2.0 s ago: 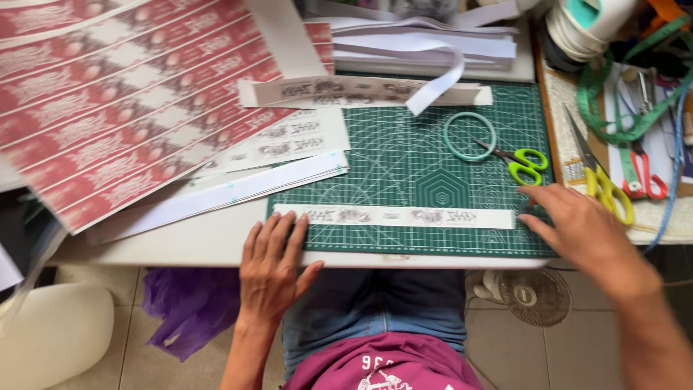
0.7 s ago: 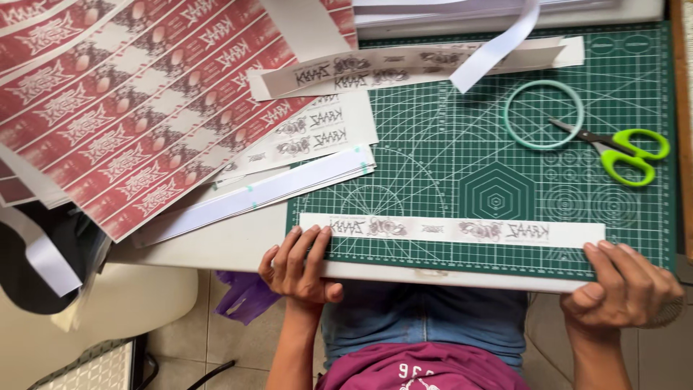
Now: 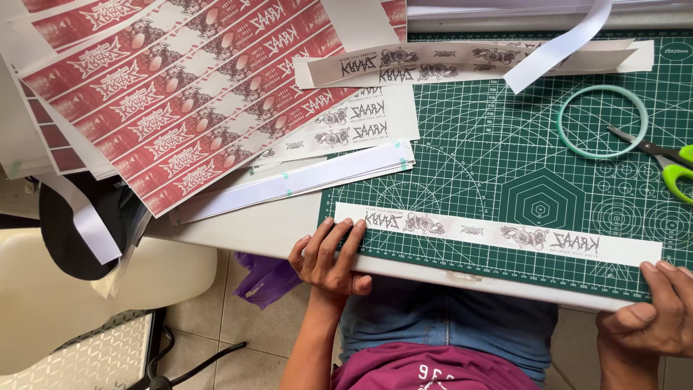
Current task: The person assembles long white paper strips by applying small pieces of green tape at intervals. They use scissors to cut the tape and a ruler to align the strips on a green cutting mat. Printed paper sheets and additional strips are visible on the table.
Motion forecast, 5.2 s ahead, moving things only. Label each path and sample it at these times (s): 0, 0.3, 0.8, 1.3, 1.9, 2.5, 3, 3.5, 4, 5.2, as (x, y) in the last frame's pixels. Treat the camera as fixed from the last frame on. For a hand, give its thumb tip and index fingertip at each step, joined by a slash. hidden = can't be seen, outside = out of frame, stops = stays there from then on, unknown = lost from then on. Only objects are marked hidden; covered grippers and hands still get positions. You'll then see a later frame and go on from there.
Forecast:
plain white ribbon strip: (590, 24) (590, 24) (590, 24) (590, 24) (590, 24) (590, 24) (590, 24) (590, 24) (590, 24) (607, 7)
left hand: (369, 281)/(362, 222) (369, 282)/(362, 222) (368, 280)/(356, 223) (371, 282)/(359, 223) (368, 282)/(356, 224) (368, 280)/(357, 225) (370, 279)/(357, 222) (370, 279)/(361, 220) (370, 275)/(362, 217) (546, 101)/(521, 69)
right hand: (643, 307)/(645, 276) (648, 307)/(649, 277) (646, 308)/(643, 265) (651, 306)/(646, 266) (652, 306)/(647, 265) (651, 306)/(649, 264) (644, 302)/(643, 263) (648, 304)/(649, 264) (643, 295)/(651, 260) (653, 295)/(659, 260)

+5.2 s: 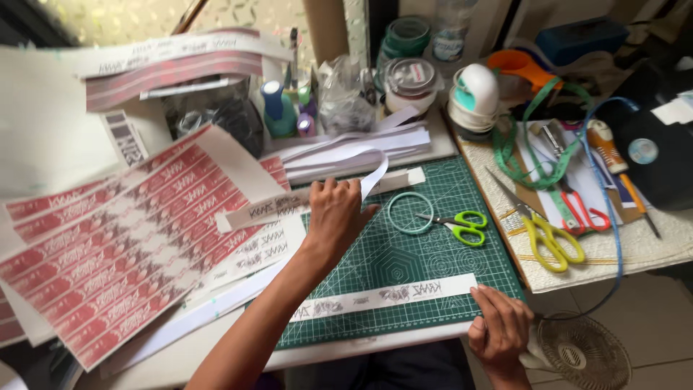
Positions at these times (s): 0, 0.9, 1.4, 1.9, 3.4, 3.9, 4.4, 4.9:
plain white ribbon strip: (381, 160) (355, 68) (451, 389) (375, 332) (370, 282) (368, 282) (367, 283) (360, 317)
left hand: (373, 210)/(352, 196) (350, 29)/(352, 33) (287, 356)/(296, 336) (218, 359)/(227, 356) (256, 318)/(246, 314) (255, 314)/(248, 317) (255, 320)/(246, 325) (233, 367)/(213, 373)
right hand: (480, 314)/(475, 289) (540, 287)/(513, 270) outside (527, 332)/(512, 334) unknown

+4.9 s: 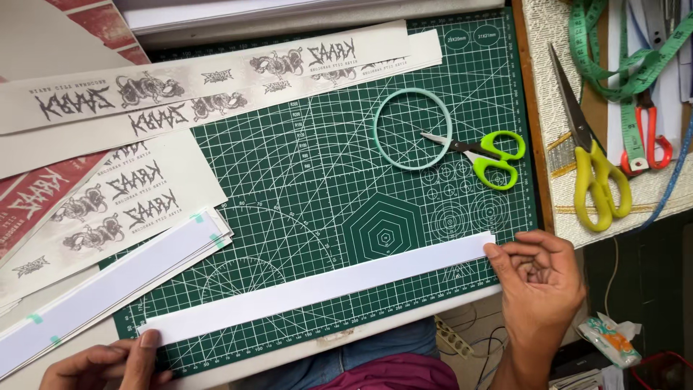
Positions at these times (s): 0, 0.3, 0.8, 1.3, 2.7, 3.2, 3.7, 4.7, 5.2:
plain white ribbon strip: (327, 285) (328, 288) (327, 288) (326, 287) (353, 273) (353, 273) (355, 275) (329, 286) (365, 267)
left hand: (139, 333)/(107, 349) (138, 334)/(105, 351) (136, 334)/(103, 348) (135, 335)/(107, 351) (157, 322)/(141, 338) (158, 320)/(141, 349) (152, 335)/(137, 360) (138, 327)/(107, 350) (158, 322)/(136, 354)

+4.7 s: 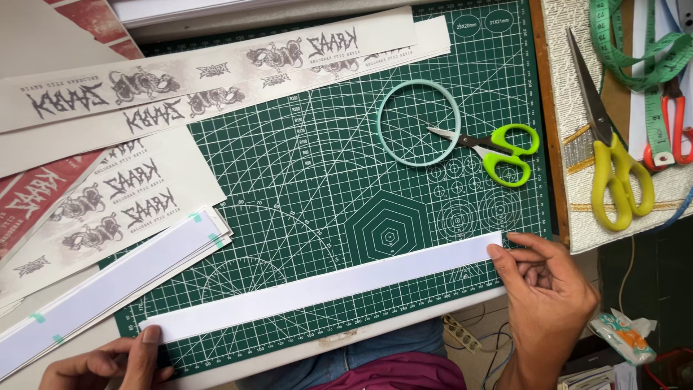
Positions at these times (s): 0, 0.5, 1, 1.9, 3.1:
plain white ribbon strip: (329, 286) (366, 267) (369, 265) (347, 275) (346, 278)
left hand: (140, 324)/(110, 347) (154, 323)/(132, 355) (154, 322)/(134, 354) (369, 348)/(346, 318) (394, 334)/(367, 289)
right hand: (494, 246)/(515, 234) (453, 233)/(460, 225) (489, 236)/(492, 228) (492, 250)/(504, 243) (494, 247)/(505, 241)

